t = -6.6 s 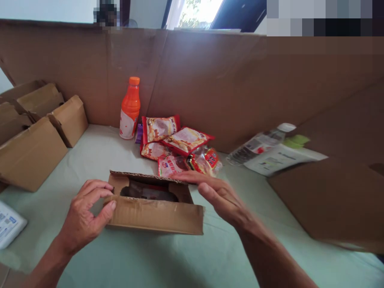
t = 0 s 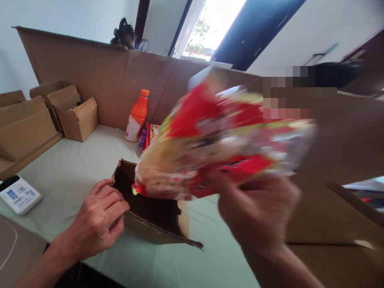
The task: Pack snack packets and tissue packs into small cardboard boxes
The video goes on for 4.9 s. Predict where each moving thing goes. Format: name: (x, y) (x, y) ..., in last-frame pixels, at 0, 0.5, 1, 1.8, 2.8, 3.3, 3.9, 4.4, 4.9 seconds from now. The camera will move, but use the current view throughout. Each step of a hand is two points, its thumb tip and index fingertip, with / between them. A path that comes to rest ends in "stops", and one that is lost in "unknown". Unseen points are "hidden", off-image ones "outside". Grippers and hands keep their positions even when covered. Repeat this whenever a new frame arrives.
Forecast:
small taped cardboard box: (150, 204) (166, 217) (171, 207) (164, 203) (167, 199) (168, 198) (165, 196) (164, 197) (161, 196)
red and clear snack packet: hidden (173, 194) (136, 187) (157, 198) (157, 198) (157, 198) (157, 198) hidden hidden
left hand: (121, 208)/(130, 214) (127, 208)/(135, 216) (131, 210)/(138, 215) (137, 210)/(148, 216) (131, 198)/(126, 180) (134, 194)/(128, 178) (131, 188)/(131, 172) (134, 188)/(146, 172) (136, 188)/(144, 186)

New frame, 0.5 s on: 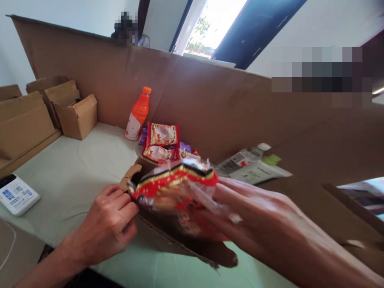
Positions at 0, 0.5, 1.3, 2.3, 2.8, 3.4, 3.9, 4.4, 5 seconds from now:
small taped cardboard box: (171, 220) (175, 209) (168, 205) (170, 201) (171, 200) (168, 198) (167, 199) (163, 197) (222, 217)
red and clear snack packet: (177, 196) (136, 187) (157, 198) (157, 198) (157, 198) (157, 198) hidden hidden hidden
left hand: (130, 211)/(137, 219) (133, 213)/(141, 217) (140, 213)/(151, 219) (133, 200)/(128, 180) (136, 196)/(130, 178) (133, 189)/(133, 173) (136, 189)/(148, 173) (138, 189)/(146, 187) (196, 195)/(203, 190)
right hand: (199, 205)/(190, 199) (152, 204)/(148, 200) (177, 199)/(165, 191) (209, 229)/(203, 214) (205, 222)/(247, 209) (203, 218)/(206, 202) (197, 220)/(190, 199) (175, 227)/(175, 201) (228, 240)/(222, 205)

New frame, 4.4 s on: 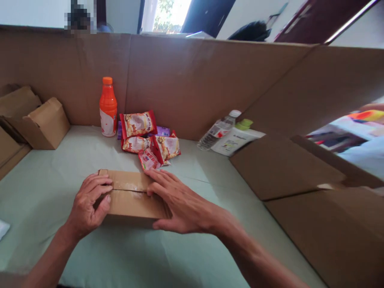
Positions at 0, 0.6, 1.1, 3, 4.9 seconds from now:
small taped cardboard box: (133, 198) (198, 203) (248, 174) (227, 160) (227, 160)
wide brown cardboard box: (43, 124) hidden hidden (82, 159) hidden
red-edged snack packet: (168, 147) (168, 147) (168, 147) (168, 147) (175, 197)
left hand: (105, 196)/(114, 192) (167, 186)/(173, 179) (230, 170)/(233, 152) (64, 170)/(72, 169) unknown
right hand: (152, 225)/(148, 198) (205, 223)/(193, 189) (254, 176)/(260, 161) (156, 205)/(152, 196) (189, 190)/(182, 187)

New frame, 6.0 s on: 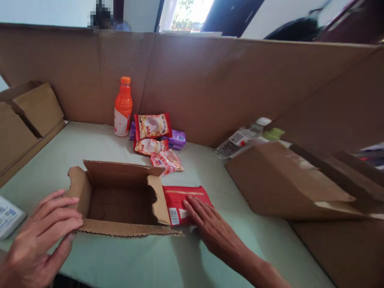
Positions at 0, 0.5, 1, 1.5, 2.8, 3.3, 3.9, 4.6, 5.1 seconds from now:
wide brown cardboard box: (119, 200) (117, 195) (121, 194) (116, 196) (122, 187) (126, 187) (130, 187) (119, 190) (125, 191)
red-edged snack packet: (186, 205) (191, 195) (195, 189) (196, 113) (121, 187) (125, 186) stops
small pink snack packet: (166, 162) (166, 162) (166, 162) (166, 162) (166, 162) (165, 158) (187, 148) (124, 204) (126, 200)
left hand: (68, 227)/(83, 225) (72, 218)/(85, 217) (76, 216)/(89, 214) (77, 215)/(89, 216) (83, 208)/(97, 210) unknown
right hand: (200, 216)/(181, 198) (214, 193)/(198, 189) (196, 183)/(195, 182) (154, 154)/(155, 156) (134, 179)/(132, 181) (174, 149)/(164, 147) (188, 144)/(189, 146) (128, 189)/(125, 191) (160, 215)/(153, 195)

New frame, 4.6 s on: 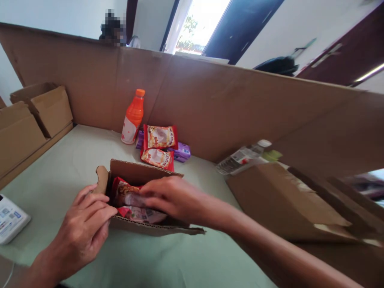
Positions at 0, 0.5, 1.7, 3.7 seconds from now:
wide brown cardboard box: (141, 200) (168, 209) (168, 208) hidden
narrow brown cardboard box: (18, 138) (18, 138) hidden outside
left hand: (102, 215)/(117, 214) (111, 214)/(107, 194) (111, 190)/(116, 180) outside
right hand: (148, 199)/(143, 201) (179, 229)/(171, 207) (163, 228)/(161, 186) (162, 234)/(158, 221)

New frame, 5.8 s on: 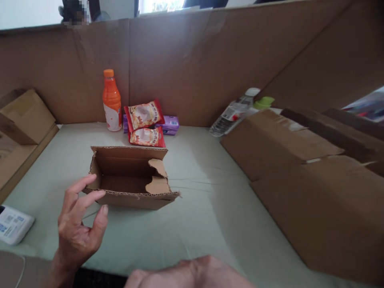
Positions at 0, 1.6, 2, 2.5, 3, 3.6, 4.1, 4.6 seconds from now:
narrow brown cardboard box: (131, 179) (128, 174) (124, 185) (131, 180) (125, 177) (129, 176) (130, 178) (179, 165)
red-edged snack packet: (144, 114) (153, 78) (123, 134) (117, 180) (123, 179) (123, 179) hidden hidden
left hand: (101, 204)/(104, 194) (93, 193)/(101, 186) (93, 192)/(98, 187) (97, 191)/(102, 188) (96, 194)/(84, 174) (99, 185)/(92, 166) (98, 185)/(102, 173) (145, 161)/(142, 144)

